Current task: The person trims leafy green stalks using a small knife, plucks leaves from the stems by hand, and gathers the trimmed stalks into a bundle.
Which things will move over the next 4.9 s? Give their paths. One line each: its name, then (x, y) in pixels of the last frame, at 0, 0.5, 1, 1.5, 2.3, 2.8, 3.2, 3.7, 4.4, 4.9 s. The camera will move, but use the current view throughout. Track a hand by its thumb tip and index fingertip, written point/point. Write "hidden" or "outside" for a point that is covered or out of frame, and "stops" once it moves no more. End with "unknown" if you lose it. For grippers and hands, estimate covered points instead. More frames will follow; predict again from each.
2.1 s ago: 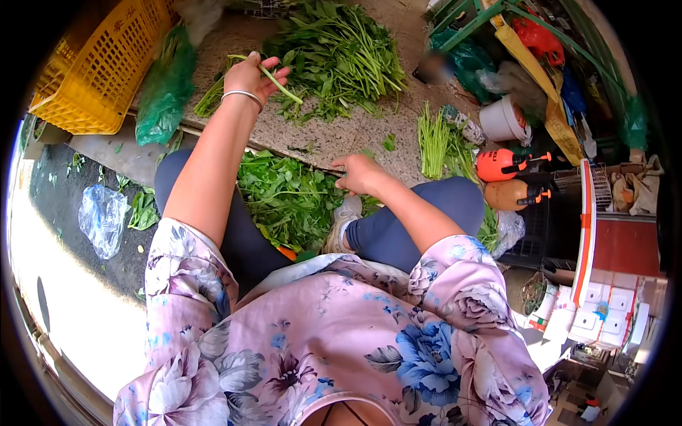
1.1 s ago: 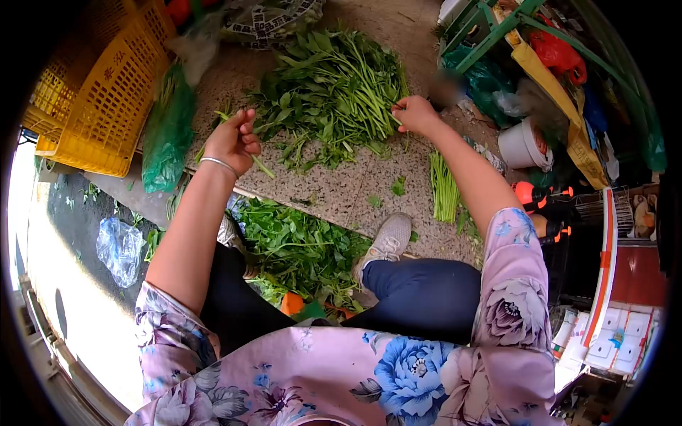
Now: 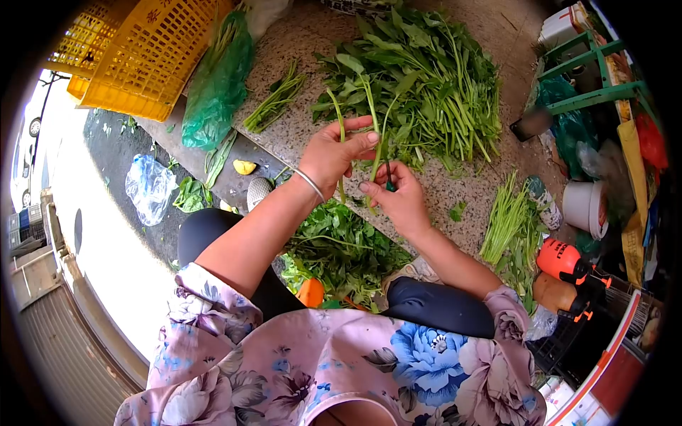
small green-handled knife: (389, 179) (416, 177) (429, 199) (415, 184) (493, 211) (525, 225) (463, 112) (427, 168) (408, 185) (408, 199)
bundle of trimmed green stalks: (342, 144) (360, 138) (357, 135) (359, 142) (363, 159) (351, 148) (346, 139) (339, 149) (357, 150) (342, 146)
leafy green stalk: (373, 119) (383, 115) (374, 115) (377, 119) (521, 283) hidden hidden hidden hidden hidden
leafy green stalk: hidden hidden hidden hidden hidden hidden (460, 83) (413, 102) (386, 131) (368, 131)
left hand: (373, 136)/(369, 125) (383, 141)/(388, 135) (379, 119)/(382, 109) (380, 139)/(383, 129) (380, 170)/(380, 163) (373, 158)/(375, 152) (368, 143)/(373, 141) (364, 147)/(366, 145) (391, 151)/(387, 145) (378, 138)/(378, 129)
right hand: (365, 184)/(378, 177) (400, 178)/(405, 171) (419, 193)/(423, 192) (398, 191)/(399, 182) (490, 283)/(490, 281) (521, 215)/(522, 210) (457, 115)/(465, 112) (408, 166)/(412, 167) (394, 169)/(392, 168) (406, 171)/(389, 173)

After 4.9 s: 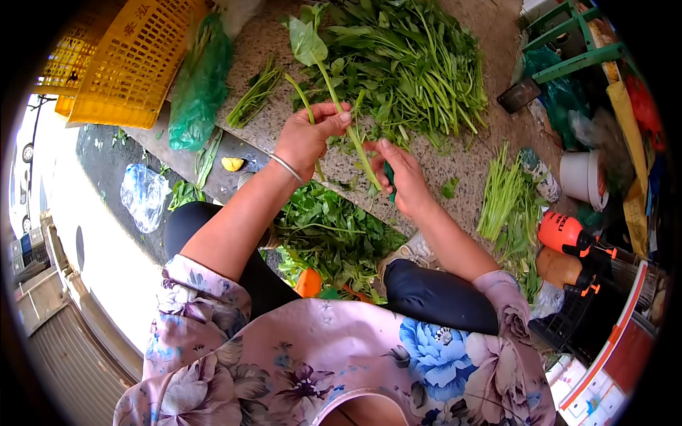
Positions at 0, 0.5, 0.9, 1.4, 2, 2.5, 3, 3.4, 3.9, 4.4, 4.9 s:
small green-handled knife: (389, 174) (385, 176) (391, 168) (395, 184) (391, 197) (451, 92) (403, 168) (395, 195) (390, 193) (390, 184) (397, 168)
bundle of trimmed green stalks: (313, 126) (319, 128) (328, 129) (335, 149) (321, 171) (317, 137) (332, 137) (327, 140) (328, 147) (329, 153) (328, 156)
leafy green stalk: (339, 109) (344, 110) (357, 120) (360, 143) (345, 170) (319, 145) hidden hidden hidden hidden hidden
leafy green stalk: hidden hidden hidden hidden hidden (430, 76) (363, 111) (348, 117) (360, 133) (363, 148) (367, 153)
left hand: (348, 113)/(349, 105) (354, 118)/(353, 113) (362, 143)/(357, 132) (350, 177)/(345, 167) (318, 196)/(317, 184) (326, 131)/(333, 134) (343, 122)/(350, 123) (352, 123)/(348, 119) (359, 147)/(357, 143) (352, 166)/(349, 157) (346, 176)/(342, 169)
right hand: (382, 144)/(367, 150) (377, 151)/(365, 140) (384, 140)/(374, 125) (387, 160)/(381, 152) (388, 205)/(390, 186) (447, 98)/(453, 96) (389, 156)/(397, 152) (382, 159)/(383, 158) (385, 150)/(372, 144) (382, 144)/(375, 132) (403, 144)/(377, 148)

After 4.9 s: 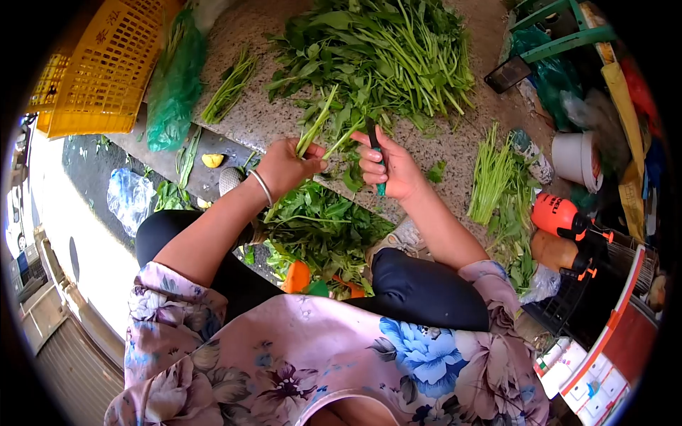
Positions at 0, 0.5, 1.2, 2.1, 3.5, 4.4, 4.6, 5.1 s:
small green-handled knife: (376, 154) (410, 96) (388, 137) (358, 159) (417, 77) (361, 152) (363, 148) (357, 167)
bundle of trimmed green stalks: (303, 147) (298, 145) (289, 123) (302, 132) (292, 128) (293, 125) stops
leafy green stalk: hidden (412, 67) (362, 73) (331, 120) hidden hidden hidden hidden
leafy green stalk: hidden hidden hidden hidden (402, 56) (306, 72) (301, 81) (308, 113)
left hand: (323, 166)/(318, 159) (311, 140)/(309, 140) (309, 106)/(309, 115) (332, 128)/(328, 127) (310, 124)/(312, 125) (324, 120)/(315, 114) (318, 121)/(309, 114) (312, 117)/(305, 109)
right hand: (382, 128)/(354, 135) (406, 101)/(413, 85) (370, 120)/(369, 124) (357, 124)/(338, 118) (411, 82)/(418, 77) (343, 160)/(350, 148) (341, 160)/(347, 147) (369, 174)/(366, 157)

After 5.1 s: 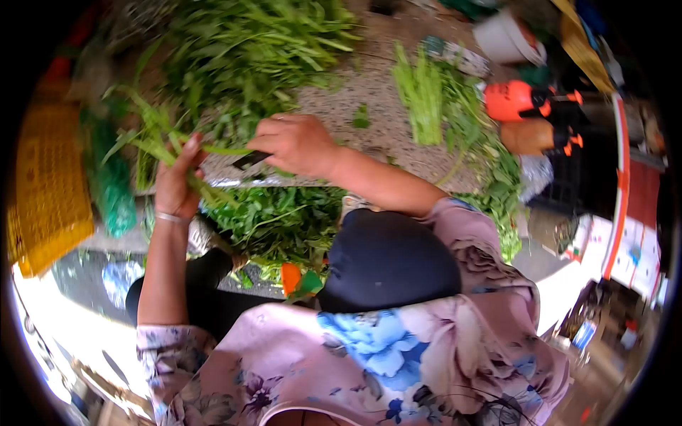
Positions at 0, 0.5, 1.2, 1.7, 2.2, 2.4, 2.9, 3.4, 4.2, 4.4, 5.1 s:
small green-handled knife: (253, 159) (259, 106) (269, 51) (262, 46) (262, 127) (262, 141) (258, 138) (259, 154) (296, 178) (290, 169) (266, 132)
bundle of trimmed green stalks: (179, 158) (187, 172) (167, 176) (170, 170) (177, 167) (178, 161) (175, 163) (186, 162) (179, 159) (146, 156) (185, 153)
leafy green stalk: (186, 141) (480, 137) hidden hidden hidden hidden hidden hidden hidden hidden hidden
small bunch of leafy green stalks: hidden hidden hidden (236, 27) (190, 101) (181, 122) (179, 128) (191, 134) (202, 136) (178, 137) (214, 102)
left hand: (193, 142)/(188, 138) (194, 150)/(194, 149) (162, 148)/(171, 144) (170, 148)/(182, 144) (179, 141)/(187, 138) (187, 136)/(187, 133) (190, 137)/(190, 136) (203, 142)/(209, 136) (206, 145)/(204, 146) (161, 131)/(161, 136) (206, 131)/(207, 128)
right hand: (268, 158)/(254, 146) (445, 172)/(439, 170) (277, 54)/(276, 50) (275, 40)/(275, 34) (244, 144)/(246, 132) (240, 159)/(241, 143) (244, 153)/(248, 136) (217, 128)/(230, 138) (258, 164)/(264, 167) (276, 195)/(286, 191) (259, 140)/(263, 124)

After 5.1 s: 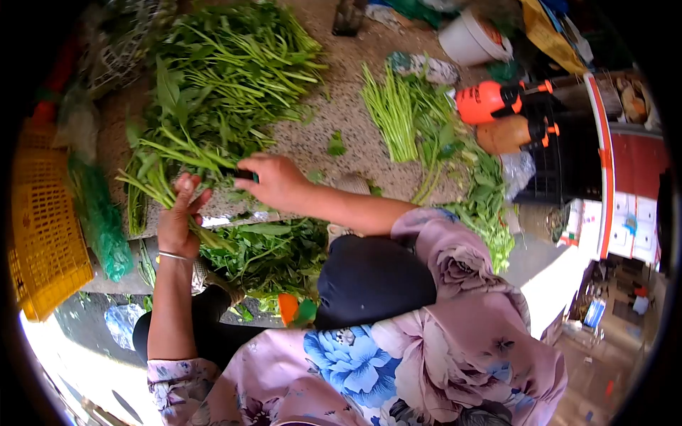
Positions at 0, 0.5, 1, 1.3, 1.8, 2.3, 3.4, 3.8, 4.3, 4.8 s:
small green-handled knife: (243, 175) (282, 139) (327, 104) (246, 94) (223, 198) (215, 180) (269, 188) (245, 133) (231, 51) (205, 167)
bundle of trimmed green stalks: (170, 202) (167, 222) (162, 217) (154, 218) (161, 218) (167, 216) (185, 219) (172, 220) (169, 208) (148, 205)
small bunch of leafy green stalks: (192, 151) (448, 169) (377, 222) (377, 222) (377, 222) (377, 222) (377, 222) (377, 222) hidden hidden
leafy green stalk: hidden hidden hidden (227, 84) (167, 182) (178, 189) (212, 192) (180, 202) hidden hidden
leafy green stalk: hidden hidden hidden hidden hidden hidden hidden hidden (210, 46) (155, 162)
left hand: (187, 180)/(188, 177) (174, 196)/(177, 192) (159, 190)/(168, 188) (149, 196)/(159, 189) (158, 193)/(168, 184) (181, 199)/(179, 194) (206, 216)/(202, 211) (181, 201)/(190, 198) (168, 186)/(179, 181) (149, 177)/(159, 171)
right hand: (237, 184)/(240, 167) (427, 191)/(423, 193) (320, 114)/(317, 104) (247, 98)/(252, 92) (210, 215)/(213, 210) (189, 163)/(187, 175) (227, 177)/(225, 187) (235, 144)/(244, 136) (225, 59)/(233, 56) (194, 187)/(199, 178)

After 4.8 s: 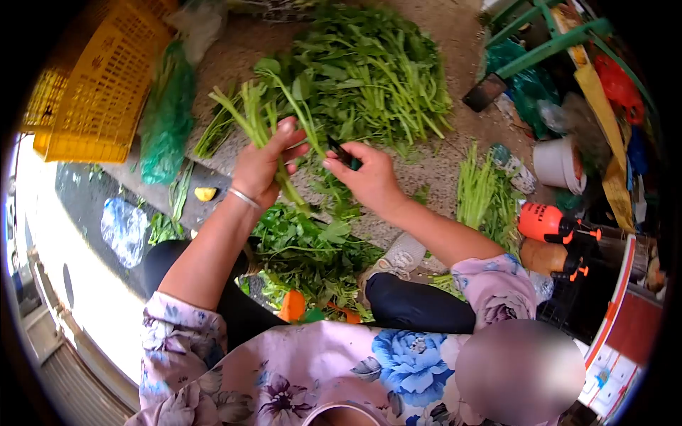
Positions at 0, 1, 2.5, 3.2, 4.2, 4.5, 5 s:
small green-handled knife: (344, 154) (366, 186) (339, 172) (376, 162) (346, 122) (334, 126) hidden
bundle of trimmed green stalks: (266, 147) (249, 143) (277, 178) (272, 162) (281, 160) stops
leafy green stalk: (299, 115) (266, 122) (311, 158) hidden hidden hidden hidden
leafy green stalk: hidden hidden hidden (340, 105) (311, 137) stops
left hand: (290, 124)/(295, 124) (268, 119)/(264, 120) (299, 175)/(303, 176) (292, 150)/(297, 148) (313, 158)/(309, 158) (316, 164)/(308, 163) (315, 166)/(306, 165)
right hand: (325, 164)/(330, 158) (347, 154)/(342, 162) (338, 164)/(332, 165) (351, 141)/(357, 142) (340, 132)/(341, 112) (329, 134)/(330, 111) (326, 134)/(325, 113)

